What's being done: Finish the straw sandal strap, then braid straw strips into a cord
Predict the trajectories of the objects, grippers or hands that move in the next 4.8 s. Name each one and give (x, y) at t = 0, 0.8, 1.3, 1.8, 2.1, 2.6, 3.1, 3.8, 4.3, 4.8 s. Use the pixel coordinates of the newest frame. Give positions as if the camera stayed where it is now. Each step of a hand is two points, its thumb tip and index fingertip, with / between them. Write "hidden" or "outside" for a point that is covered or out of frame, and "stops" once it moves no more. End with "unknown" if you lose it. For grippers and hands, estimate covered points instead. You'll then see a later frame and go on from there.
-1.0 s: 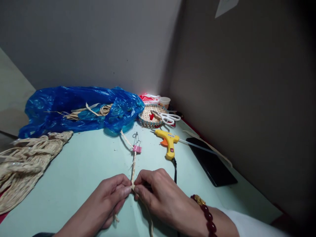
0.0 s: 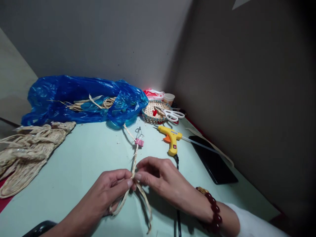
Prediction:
left hand: (137, 179)/(133, 190) (132, 204)/(139, 207) (135, 184)/(133, 190) (138, 183)/(133, 193) (138, 178)/(132, 191) (142, 182)/(135, 197) (141, 185)/(137, 195) unknown
right hand: (135, 176)/(138, 179) (141, 183)/(140, 193) (138, 184)/(137, 189) (143, 185)/(139, 192) (142, 184)/(140, 192) (142, 194)/(147, 204) (139, 182)/(142, 186) (143, 185)/(141, 191) (131, 189)/(139, 186) (140, 183)/(141, 189)

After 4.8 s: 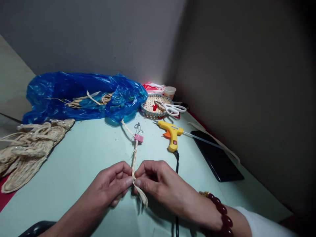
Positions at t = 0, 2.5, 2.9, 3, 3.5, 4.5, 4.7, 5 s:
long thin straw strip: (222, 145) hidden (164, 166) (150, 188) (131, 183) (138, 177) (133, 177) (133, 178)

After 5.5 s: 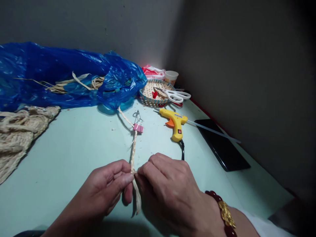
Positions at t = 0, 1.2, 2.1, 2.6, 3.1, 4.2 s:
long thin straw strip: (135, 173) (115, 232) hidden hidden hidden hidden
left hand: (139, 174)/(131, 186) (137, 174)/(134, 182) (128, 174)/(128, 167) unknown
right hand: (144, 175)/(147, 188) (144, 186)/(143, 188) (134, 179)/(134, 189) (137, 182)/(134, 191) (133, 186)/(134, 186) (150, 186)/(156, 199)

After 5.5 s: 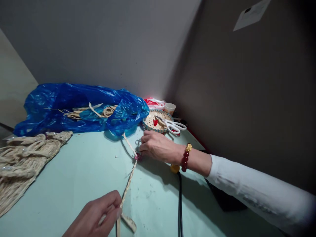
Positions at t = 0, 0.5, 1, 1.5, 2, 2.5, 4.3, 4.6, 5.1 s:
braided straw cord: hidden hidden (126, 170) (124, 160) (128, 145) (128, 143) (135, 143) (135, 136) (140, 149)
pink binder clip: (138, 156) (137, 156) (134, 156) (134, 154) (133, 152) (134, 149) (129, 157) (129, 155) (126, 168)
right hand: (139, 153)/(143, 157) (139, 156)/(136, 150) (139, 152)/(136, 152) (138, 152)/(137, 149) (137, 152)/(137, 148) (137, 146)/(138, 148) (137, 130)/(137, 137) (135, 152)/(137, 152) (137, 171)/(133, 172)

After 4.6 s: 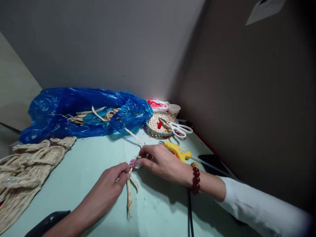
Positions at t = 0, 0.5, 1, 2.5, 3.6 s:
braided straw cord: (139, 142) (145, 155) (148, 156) (148, 142) (135, 166)
pink binder clip: (133, 163) (131, 176) hidden (131, 165) (128, 189)
left hand: (132, 171)/(126, 181) (130, 179)/(128, 191) (135, 189)/(128, 199) (128, 170)/(123, 180) (129, 198)/(121, 212)
right hand: (140, 159)/(141, 159) (142, 180)/(138, 181) (140, 190)/(137, 188) (138, 165)/(135, 164) (140, 194)/(131, 199)

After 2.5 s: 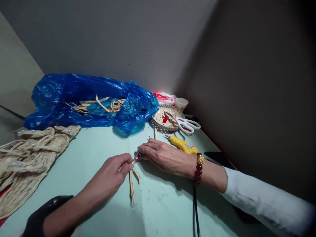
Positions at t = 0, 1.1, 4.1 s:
braided straw cord: (155, 135) (142, 159) (143, 162)
pink binder clip: (137, 157) (135, 180) (136, 184)
wide flat straw strip: (102, 105) (102, 105) (156, 193)
left hand: (134, 162)/(128, 172) (136, 190)/(127, 202) (139, 201)/(131, 209)
right hand: (144, 157)/(141, 156) (147, 187)/(137, 191) (168, 168)/(168, 172)

